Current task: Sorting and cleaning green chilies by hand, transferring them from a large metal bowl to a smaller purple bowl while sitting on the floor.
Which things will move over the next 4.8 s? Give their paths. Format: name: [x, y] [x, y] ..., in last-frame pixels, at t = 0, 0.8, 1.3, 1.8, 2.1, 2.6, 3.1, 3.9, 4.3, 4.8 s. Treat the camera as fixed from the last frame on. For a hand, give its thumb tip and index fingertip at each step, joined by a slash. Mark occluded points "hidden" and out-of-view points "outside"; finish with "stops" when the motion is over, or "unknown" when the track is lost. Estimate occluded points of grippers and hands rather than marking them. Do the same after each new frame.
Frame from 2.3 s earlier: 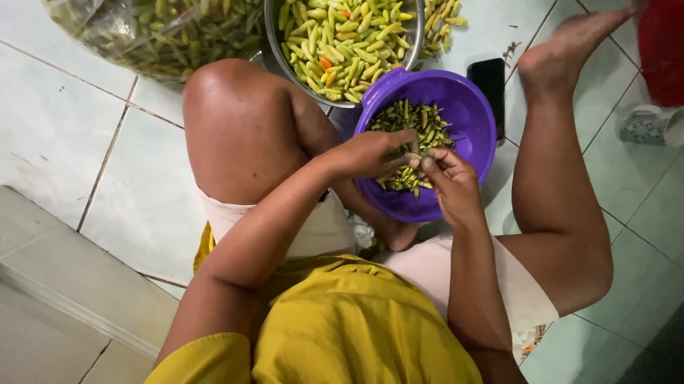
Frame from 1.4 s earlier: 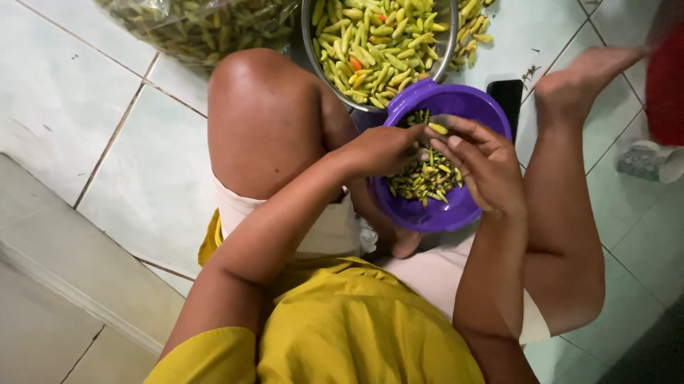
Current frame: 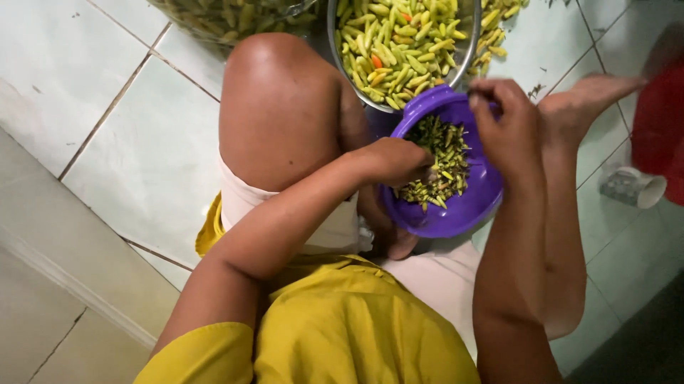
green chili: hidden hidden hidden [435, 106] [448, 122] hidden hidden hidden hidden hidden
green chili: hidden hidden hidden hidden hidden hidden hidden [441, 161] [460, 139] [450, 110]
left hand: [426, 177]/[418, 172] [412, 175]/[408, 175] [409, 176]/[406, 175] [405, 181]/[404, 177] [411, 171]/[404, 171] [409, 173]/[406, 168] [415, 173]/[411, 163] [410, 60]/[397, 3] [454, 141]/[456, 141] [437, 117]/[447, 105]
right hand: [476, 102]/[473, 88] [408, 83]/[427, 73] [400, 88]/[410, 89] [442, 100]/[437, 78] [456, 117]/[454, 108] [483, 137]/[489, 123] [439, 160]/[444, 151] [453, 168]/[455, 157] [465, 148]/[471, 140] [467, 152]/[481, 131]

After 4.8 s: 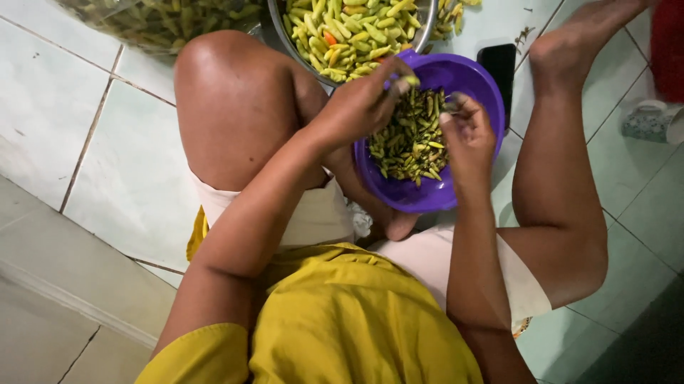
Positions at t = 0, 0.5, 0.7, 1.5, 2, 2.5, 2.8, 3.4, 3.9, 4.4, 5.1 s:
green chili: hidden hidden [434, 127] [416, 90] [398, 69] hidden hidden hidden hidden hidden hidden
green chili: hidden hidden hidden hidden hidden [435, 135] [414, 136] [419, 126] [404, 95] [401, 84] hidden
left hand: [399, 90]/[407, 76] [358, 38]/[365, 15] [420, 107]/[424, 92] [410, 101]/[412, 86] [396, 82]/[399, 60] [400, 104]/[413, 59] [401, 108]/[411, 71] [418, 130]/[417, 104] [406, 99]/[414, 89] [401, 91]/[402, 78] [391, 75]/[386, 24]
right hand: [443, 121]/[455, 97] [413, 142]/[417, 128] [448, 131]/[451, 125] [425, 131]/[444, 99] [393, 139]/[400, 132] [431, 145]/[440, 127] [421, 150]/[419, 128] [428, 137]/[425, 135] [445, 133]/[442, 115] [391, 146]/[393, 131] [447, 142]/[453, 133]

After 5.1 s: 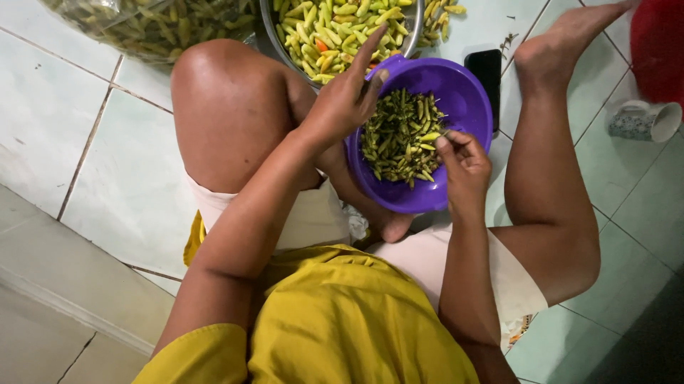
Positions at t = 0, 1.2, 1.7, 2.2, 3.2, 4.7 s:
green chili: [430, 137] [397, 81] hidden hidden hidden hidden
green chili: hidden hidden hidden [425, 128] [407, 86] hidden
left hand: [383, 78]/[377, 30] [397, 90]/[393, 72] [372, 67]/[372, 48] [409, 109]/[417, 77] [402, 95]/[399, 81] [408, 120]/[415, 99]
right hand: [440, 144]/[445, 135] [419, 154]/[403, 130] [421, 154]/[425, 142] [439, 129]/[445, 124] [403, 159]/[406, 153] [430, 125]/[431, 114]

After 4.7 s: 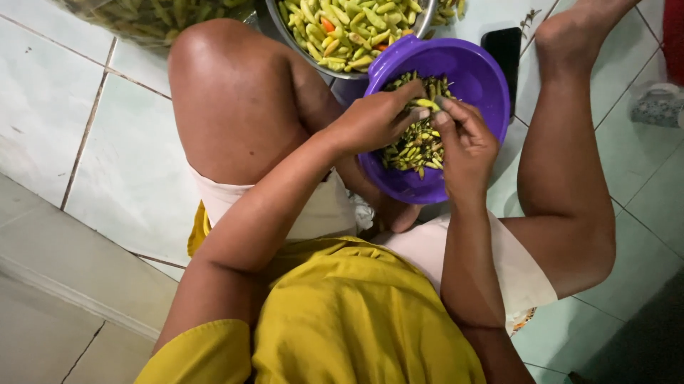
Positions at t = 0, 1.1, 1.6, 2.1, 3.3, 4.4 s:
left hand: [417, 109]/[424, 86] [403, 124]/[423, 98] [392, 137]/[392, 138] [399, 139]/[397, 130] [384, 146]/[386, 137] [390, 69]/[396, 54]
right hand: [440, 115]/[442, 103] [442, 104]/[456, 85] [356, 45]/[359, 29] [406, 53]/[404, 31] [399, 8]/outside [419, 117]/[423, 104]

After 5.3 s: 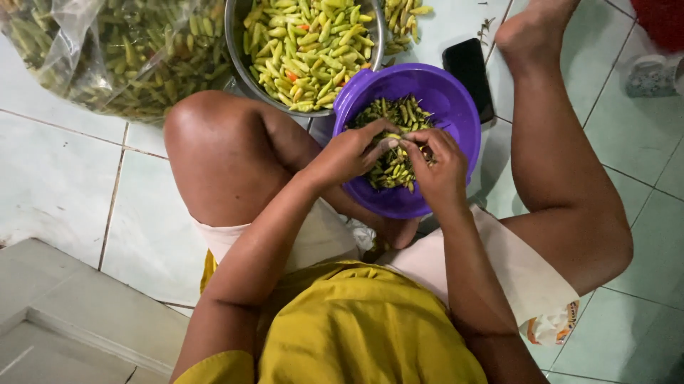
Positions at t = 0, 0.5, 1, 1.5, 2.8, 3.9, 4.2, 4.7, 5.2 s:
purple plastic bowl: [407, 141] [407, 141] [407, 141] [407, 141] [407, 141] [407, 141] [391, 137] [436, 154] [425, 155]
green chili: [392, 137] [377, 124] [365, 113] hidden hidden hidden hidden hidden hidden
green chili: hidden hidden hidden hidden [393, 137] [349, 101] hidden hidden hidden
left hand: [391, 141]/[397, 125] [386, 129]/[382, 110] [364, 118]/[373, 105] [364, 119]/[370, 108] [385, 134]/[380, 108] [336, 86]/[350, 94] [305, 63]/[320, 62] [278, 64]/[245, 24] [284, 65]/[255, 22]
right hand: [408, 139]/[406, 136] [416, 136]/[413, 132] [393, 135]/[399, 126] [397, 181]/[396, 163] [401, 142]/[411, 138] [439, 153]/[468, 124] [439, 151]/[467, 128] [478, 187]/[482, 178] [457, 185]/[462, 176]

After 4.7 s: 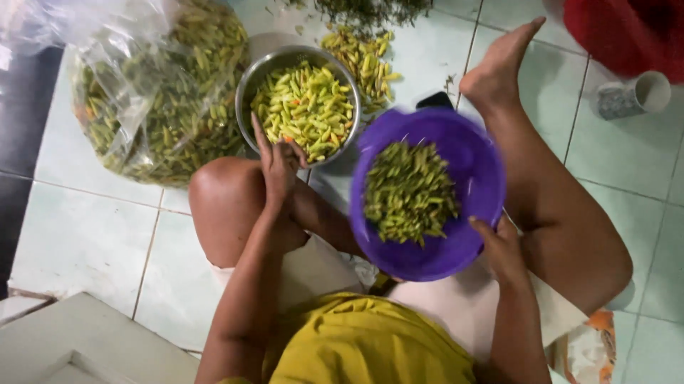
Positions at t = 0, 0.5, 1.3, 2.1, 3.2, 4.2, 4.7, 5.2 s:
purple plastic bowl: [427, 194] [417, 196] [388, 190] [387, 177] stops
green chili: hidden hidden hidden hidden [391, 185] [321, 143] hidden hidden
left hand: [279, 139]/[253, 115] [283, 139]/[259, 113] [289, 145]/[269, 113] [307, 153]/[297, 120] [335, 168]/[339, 140] [327, 152]/[320, 118] [328, 143]/[284, 117] [305, 136]/[271, 117]
right hand: [470, 220]/[475, 210] [449, 219]/[455, 211] [437, 220]/[441, 202] [439, 182]/[445, 161] [407, 187]/[406, 182] [372, 200]/[372, 189] [386, 200]/[383, 187] [362, 159]/[359, 146]

